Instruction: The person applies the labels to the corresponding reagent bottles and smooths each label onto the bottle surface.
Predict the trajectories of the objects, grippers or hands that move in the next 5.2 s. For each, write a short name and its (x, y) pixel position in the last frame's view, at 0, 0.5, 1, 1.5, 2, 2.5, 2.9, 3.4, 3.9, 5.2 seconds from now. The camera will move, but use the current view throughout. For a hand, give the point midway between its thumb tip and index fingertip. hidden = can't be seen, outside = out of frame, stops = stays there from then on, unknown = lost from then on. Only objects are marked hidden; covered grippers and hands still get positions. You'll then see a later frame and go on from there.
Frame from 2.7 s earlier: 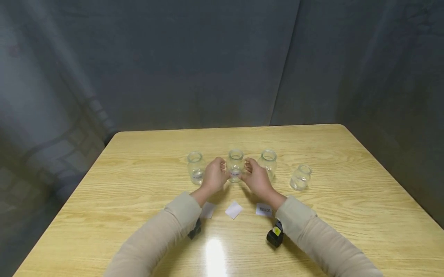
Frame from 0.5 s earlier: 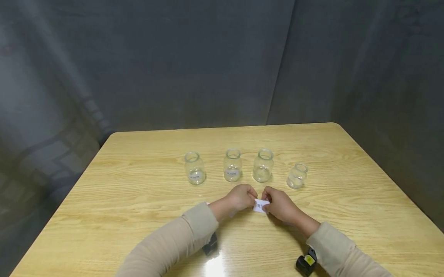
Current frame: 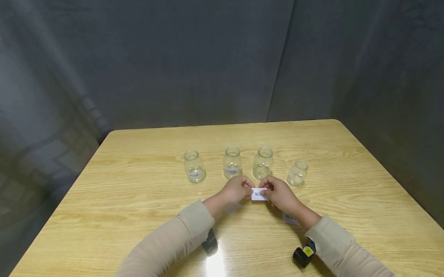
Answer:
white printed label: (259, 194) (260, 181) (260, 177) (259, 185) (260, 190) (261, 192) (260, 193) (252, 190) (253, 192) (265, 193)
left hand: (255, 192) (256, 182) (256, 184) (255, 180) (256, 186) (255, 190) stops
right hand: (264, 191) (264, 186) (266, 177) (263, 179) (262, 185) (262, 188) (261, 188) (258, 189) (255, 194) (269, 192)

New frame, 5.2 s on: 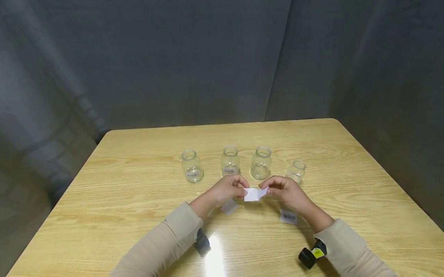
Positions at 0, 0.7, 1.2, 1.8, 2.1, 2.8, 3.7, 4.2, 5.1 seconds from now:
white printed label: (263, 192) (264, 188) (263, 195) (264, 183) (264, 180) (263, 176) stops
glossy white label backing paper: (251, 195) (255, 221) stops
left hand: (251, 192) (257, 200) (261, 193) (262, 182) (262, 180) (261, 176) (262, 174) (260, 172) (259, 170)
right hand: (267, 192) (270, 185) (267, 188) (272, 183) (273, 181) (272, 175) (273, 174) (273, 166) (273, 168)

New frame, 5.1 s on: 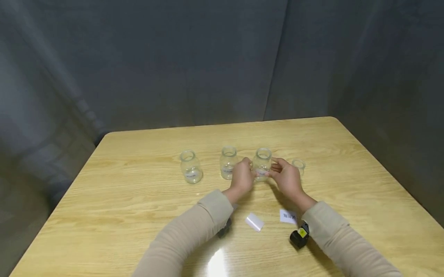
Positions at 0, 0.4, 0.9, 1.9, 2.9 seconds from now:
white printed label: (288, 216) (288, 216) (288, 216) (288, 217) (286, 201)
left hand: (258, 170) (258, 172) (261, 187) (276, 209) (282, 202)
right hand: (272, 168) (277, 171) (281, 185) (292, 219) (289, 199)

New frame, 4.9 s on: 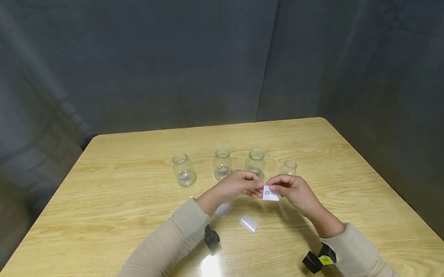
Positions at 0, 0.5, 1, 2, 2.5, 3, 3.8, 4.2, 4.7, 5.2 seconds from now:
white printed label: (271, 193) (271, 196) (271, 197) (266, 193) (270, 196) (270, 197) (283, 189) (281, 191) (283, 189) (289, 188)
glossy white label backing paper: hidden hidden hidden hidden (264, 195) (263, 194) (269, 204) (276, 223) stops
left hand: (267, 188) (266, 192) (266, 194) (269, 194) (265, 193) (266, 194) (270, 204) (277, 202) (281, 191) (287, 189)
right hand: (271, 188) (271, 192) (271, 193) (269, 197) (271, 195) (275, 199) (288, 188) (287, 188) (288, 187) (296, 186)

